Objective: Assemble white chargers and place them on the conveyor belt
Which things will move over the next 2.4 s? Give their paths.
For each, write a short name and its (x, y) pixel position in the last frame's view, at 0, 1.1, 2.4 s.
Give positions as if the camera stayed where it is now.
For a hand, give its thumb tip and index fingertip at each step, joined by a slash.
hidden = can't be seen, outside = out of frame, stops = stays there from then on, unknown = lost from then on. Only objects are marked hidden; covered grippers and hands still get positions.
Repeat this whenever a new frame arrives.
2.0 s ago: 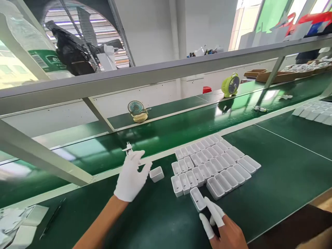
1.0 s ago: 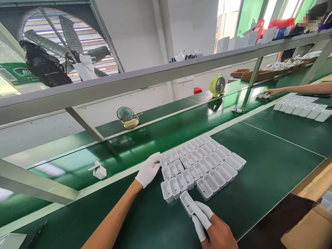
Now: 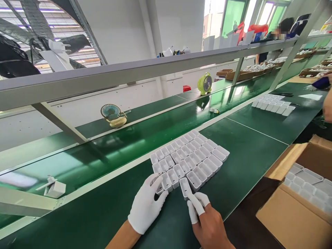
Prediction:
white charger shell: (158, 185) (144, 175) hidden
left hand: (162, 190)/(164, 176) (146, 185)/(149, 187) (166, 192)/(160, 168)
right hand: (195, 208)/(189, 205) (190, 213)/(184, 207) (187, 214)/(183, 205)

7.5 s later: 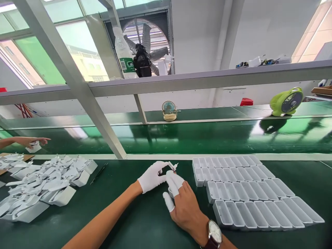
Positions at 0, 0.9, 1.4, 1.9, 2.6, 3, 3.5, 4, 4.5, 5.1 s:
white charger shell: (169, 176) (153, 174) (154, 174) (155, 177) (159, 187) (159, 191) (159, 192) (159, 192) (162, 193) (162, 188)
circuit board with plug cap: (173, 168) (170, 176) (163, 179) (164, 182) (163, 185) (162, 187) (162, 188) (162, 188) (163, 191) hidden
left hand: (169, 177)/(169, 166) (152, 180)/(151, 162) (153, 182)/(150, 162) (155, 186)/(152, 164) (156, 190)/(158, 172) (156, 191)/(161, 175) (157, 190)/(161, 176) (158, 189)/(161, 176) (159, 194)/(163, 179) (158, 188)/(162, 177)
right hand: (169, 194)/(164, 182) (174, 185)/(169, 173) (167, 185)/(163, 177) (167, 186)/(163, 172) (172, 193)/(164, 178) (170, 195)/(163, 180) (170, 196)/(163, 180) (170, 196)/(162, 180) (166, 197)/(162, 180) (168, 194)/(159, 184)

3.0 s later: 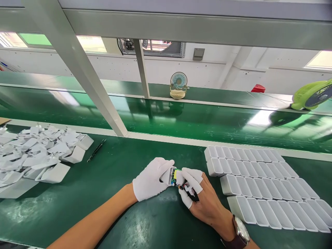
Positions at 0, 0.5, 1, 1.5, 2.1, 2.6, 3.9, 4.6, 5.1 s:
white charger shell: (168, 176) (168, 178) (169, 178) (171, 179) (171, 173) (170, 175) (172, 169) (170, 173) (167, 174)
left hand: (166, 178)/(175, 163) (167, 177)/(175, 164) (169, 177)/(175, 165) (171, 183)/(178, 169) (170, 176)/(174, 164) (172, 175)/(171, 163) (153, 158)/(163, 153) (162, 170)/(167, 158) (160, 173)/(167, 164)
right hand: (186, 187)/(182, 173) (186, 188)/(181, 172) (186, 188)/(180, 172) (181, 188)/(179, 172) (182, 185)/(174, 174) (185, 187)/(172, 177) (177, 179)/(168, 171) (170, 180)/(167, 168) (171, 181)/(164, 170)

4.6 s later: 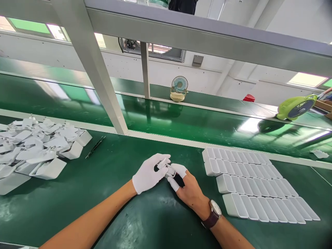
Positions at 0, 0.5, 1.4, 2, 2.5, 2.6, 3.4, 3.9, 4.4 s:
white charger shell: (170, 172) (166, 174) (166, 178) (167, 179) (172, 171) (173, 172) (176, 173) (175, 174) (169, 173)
left hand: (164, 168)/(170, 157) (163, 171)/(169, 162) (163, 172)/(169, 164) (165, 170)/(170, 165) (170, 181)/(170, 154) (173, 181)/(174, 157) (171, 176)/(173, 161) (170, 177)/(174, 161) (171, 175)/(172, 172)
right hand: (172, 178)/(170, 166) (173, 179)/(167, 168) (174, 181)/(171, 169) (174, 181)/(170, 170) (181, 168)/(177, 163) (182, 167)/(176, 165) (179, 169)/(173, 168) (180, 168)/(173, 168) (176, 176)/(173, 168)

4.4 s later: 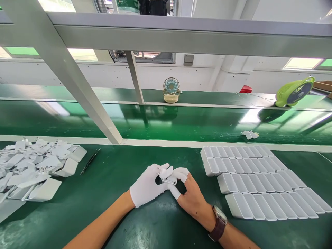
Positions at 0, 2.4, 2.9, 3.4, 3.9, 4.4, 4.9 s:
white charger shell: (169, 178) (130, 124) stops
circuit board with plug cap: (250, 135) (250, 135) (248, 136) (249, 176) (206, 203) (206, 193) (218, 213)
left hand: (168, 181)/(169, 178) (194, 139)/(192, 131) (205, 134)/(197, 127) (177, 152)/(169, 145) (164, 171)/(172, 156) (169, 164)/(171, 156) (214, 181)/(215, 174)
right hand: (172, 182)/(168, 174) (154, 203)/(160, 205) unknown

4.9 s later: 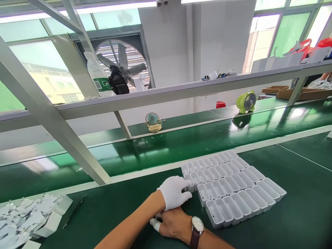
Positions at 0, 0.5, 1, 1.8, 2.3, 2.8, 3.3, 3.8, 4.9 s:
circuit board with plug cap: (156, 205) (156, 215) (153, 205) (153, 197) (153, 197) (156, 189) (152, 190) (149, 193) (148, 194)
white charger shell: (189, 183) (172, 181) (147, 188) (148, 192) (146, 190) (144, 192) (149, 192) (144, 191) (149, 199)
left hand: (190, 195)/(192, 188) (172, 187)/(170, 189) (146, 193)/(142, 199) (146, 204)/(144, 178) (146, 199)/(143, 177) (148, 193)/(142, 179) (152, 202)/(148, 180) (149, 198)/(145, 182) (150, 205)/(151, 184)
right hand: (153, 221)/(152, 214) (153, 221)/(149, 206) (159, 210)/(157, 206) (164, 202)/(160, 202) (162, 201)/(157, 198) (164, 198)/(160, 195) (161, 201)/(157, 185) (154, 201)/(157, 184) (161, 201)/(153, 185)

